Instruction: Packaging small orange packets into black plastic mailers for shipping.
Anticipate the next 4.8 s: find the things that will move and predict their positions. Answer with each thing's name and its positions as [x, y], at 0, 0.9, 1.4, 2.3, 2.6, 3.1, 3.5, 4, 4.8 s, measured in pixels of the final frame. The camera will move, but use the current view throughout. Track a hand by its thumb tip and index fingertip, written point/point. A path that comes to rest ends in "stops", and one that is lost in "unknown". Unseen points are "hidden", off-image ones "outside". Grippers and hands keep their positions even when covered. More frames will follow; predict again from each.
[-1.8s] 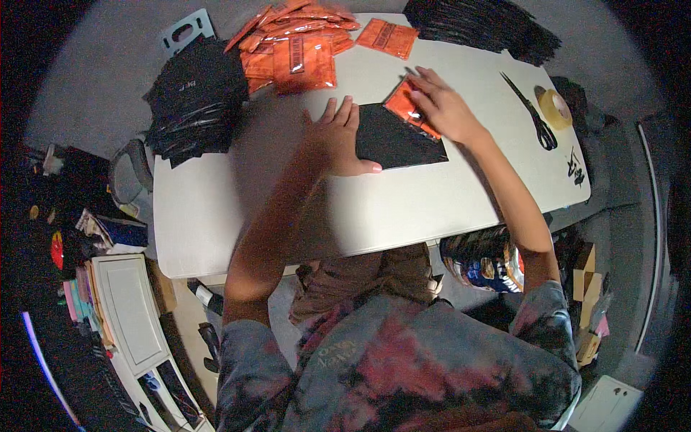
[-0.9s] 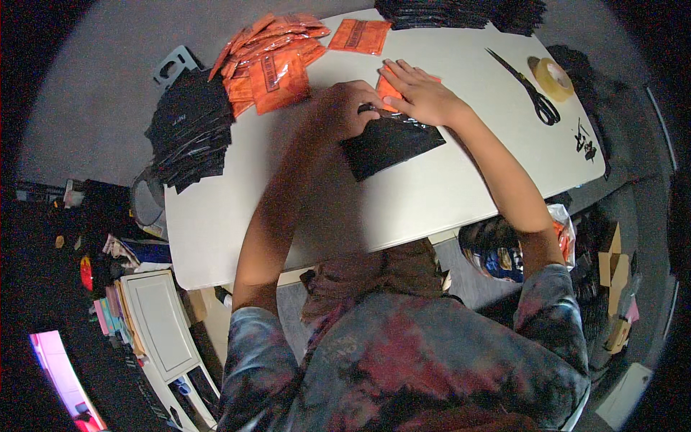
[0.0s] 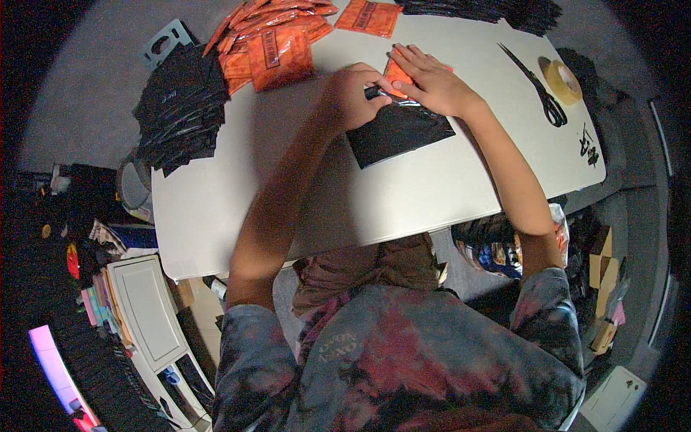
left hand: [390, 103]/[387, 90] [375, 102]/[377, 94] [370, 104]/[372, 98] [357, 106]/[361, 105] [354, 110]/[365, 108] [378, 80]/[387, 73] [373, 97]/[393, 84] [385, 101]/[389, 87] [388, 100]/[386, 87]
right hand: [398, 85]/[394, 52] [392, 91]/[394, 51] [389, 96]/[392, 52] unknown

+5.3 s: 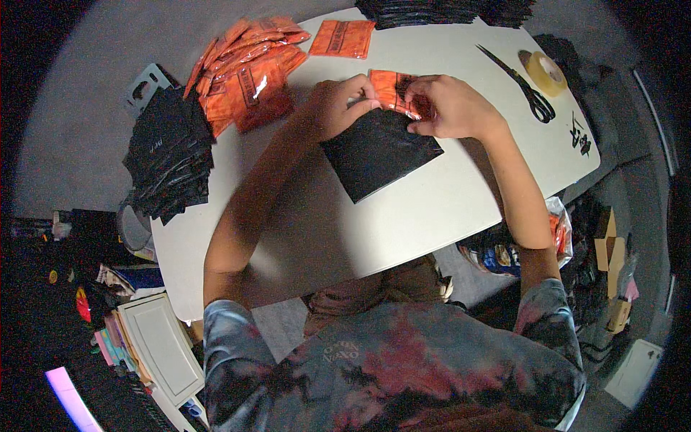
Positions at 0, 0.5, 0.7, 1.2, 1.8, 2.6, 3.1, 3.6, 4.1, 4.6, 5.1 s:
orange packet in clear wrap: [397, 94] [401, 87] [401, 86] [398, 72] [394, 69] [403, 52] [399, 63] [397, 56] stops
left hand: [373, 109]/[367, 100] [376, 83]/[377, 65] [378, 95]/[381, 76] [391, 63]/[387, 57] [380, 63]/[376, 49] [376, 52]/[376, 53] [394, 59]/[381, 37] [390, 59]/[384, 44] [377, 57]/[371, 53] [380, 51]/[378, 48] [383, 65]/[378, 44]
right hand: [417, 132]/[422, 107] [418, 92]/[415, 89] [414, 88]/[419, 90] [420, 78]/[418, 70] [413, 71]/[416, 80] [413, 67]/[411, 63] [416, 60]/[409, 54] [418, 62]/[411, 60] [419, 52]/[410, 50] [422, 56]/[415, 48] [425, 68]/[408, 54]

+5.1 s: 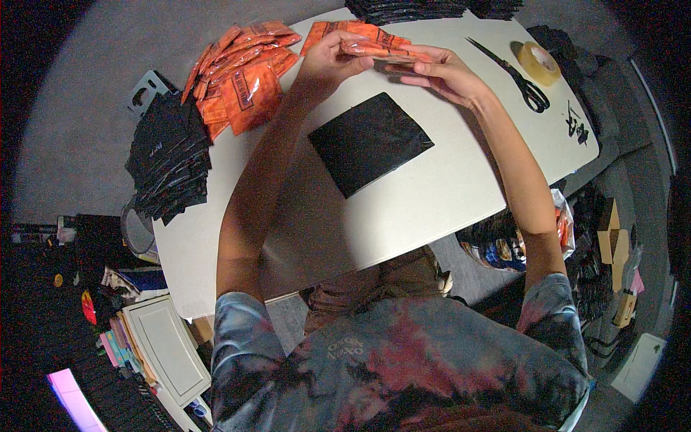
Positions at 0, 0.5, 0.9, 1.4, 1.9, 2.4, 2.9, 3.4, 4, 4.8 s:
orange packet in clear wrap: [382, 49] [382, 40] [381, 40] [399, 35] [430, 27] [413, 36] [415, 47] [405, 61] [392, 70] hidden
black plastic mailer: [370, 143] [370, 143] [370, 143] [370, 143] [363, 147] [354, 152] [355, 125] [343, 116] [331, 116] [367, 129]
left hand: [371, 62]/[365, 42] [363, 50]/[364, 44] [355, 37]/[354, 25] [353, 33]/[358, 28] [382, 106]/[390, 95] [377, 117]/[374, 107] [374, 91]/[371, 85] [358, 79]/[355, 68] [352, 57]/[350, 53] [410, 85]/[404, 72]
right hand: [413, 63]/[396, 50] [413, 58]/[403, 47] [405, 54]/[398, 49] [429, 40]/[419, 37] [455, 34]/[446, 24] [441, 42]/[432, 33] [446, 50]/[432, 37] [432, 58]/[420, 45] [416, 71]/[406, 58] [410, 90]/[393, 78]

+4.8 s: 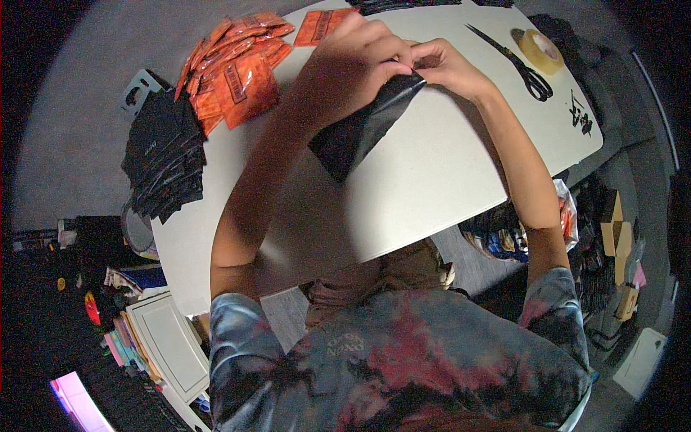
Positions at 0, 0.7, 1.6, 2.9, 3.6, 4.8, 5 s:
black plastic mailer: [363, 119] [379, 91] [338, 24] [392, 110] [397, 112] [387, 88] [387, 45]
left hand: [407, 72]/[400, 58] [396, 84]/[386, 60] outside [382, 141]/[368, 78] [371, 134]/[365, 64] [360, 51]/[361, 44] [361, 23]/[362, 5]
right hand: [408, 77]/[390, 65] [437, 61]/[405, 22] [377, 42]/[389, 11] [377, 120]/[391, 73] [384, 113]/[391, 71] [411, 58]/[417, 69] [424, 31]/[419, 30]

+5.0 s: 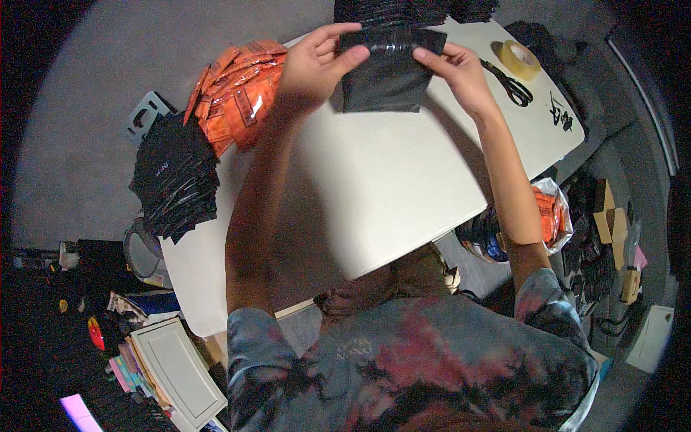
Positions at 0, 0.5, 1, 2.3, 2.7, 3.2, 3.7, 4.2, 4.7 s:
black plastic mailer: [387, 71] [382, 72] [373, 80] [379, 80] [378, 79] [376, 75] [383, 61] [386, 157] [385, 157]
left hand: [361, 51]/[360, 34] [356, 48]/[353, 54] [355, 50]/[349, 58] [353, 56]/[335, 63] [352, 57]/[342, 63] [352, 63]/[331, 74] [350, 77]/[339, 67] [362, 204]/[363, 194] [371, 206]/[361, 190]
right hand: [414, 55]/[409, 54] [409, 48]/[419, 58] [408, 50]/[412, 45] [413, 65]/[423, 71] [413, 63]/[421, 62] [414, 62]/[435, 67] [419, 66]/[429, 64] [434, 191]/[432, 181] [432, 186]/[433, 174]

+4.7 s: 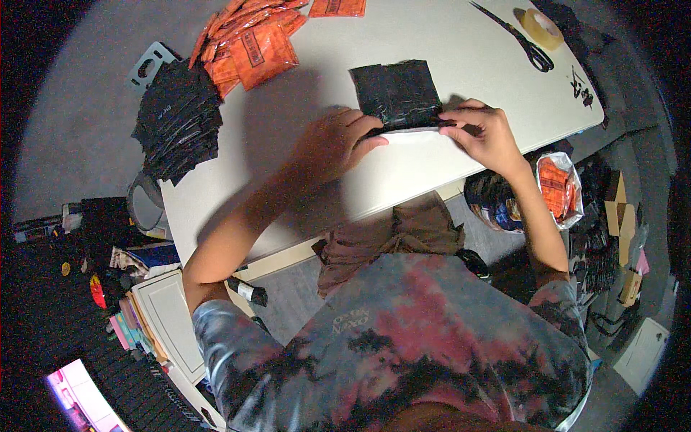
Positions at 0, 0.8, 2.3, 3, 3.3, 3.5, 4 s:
left hand: [379, 145]/[370, 129] [379, 132]/[373, 119] [375, 124]/[376, 84] [380, 117]/[376, 85] [378, 117]/[378, 86] [380, 113]/[378, 83] [406, 94]/[389, 59]
right hand: [446, 131]/[447, 120] [446, 123]/[450, 118] [388, 116]/[385, 75] [408, 106]/[394, 75] [409, 102]/[395, 75] stops

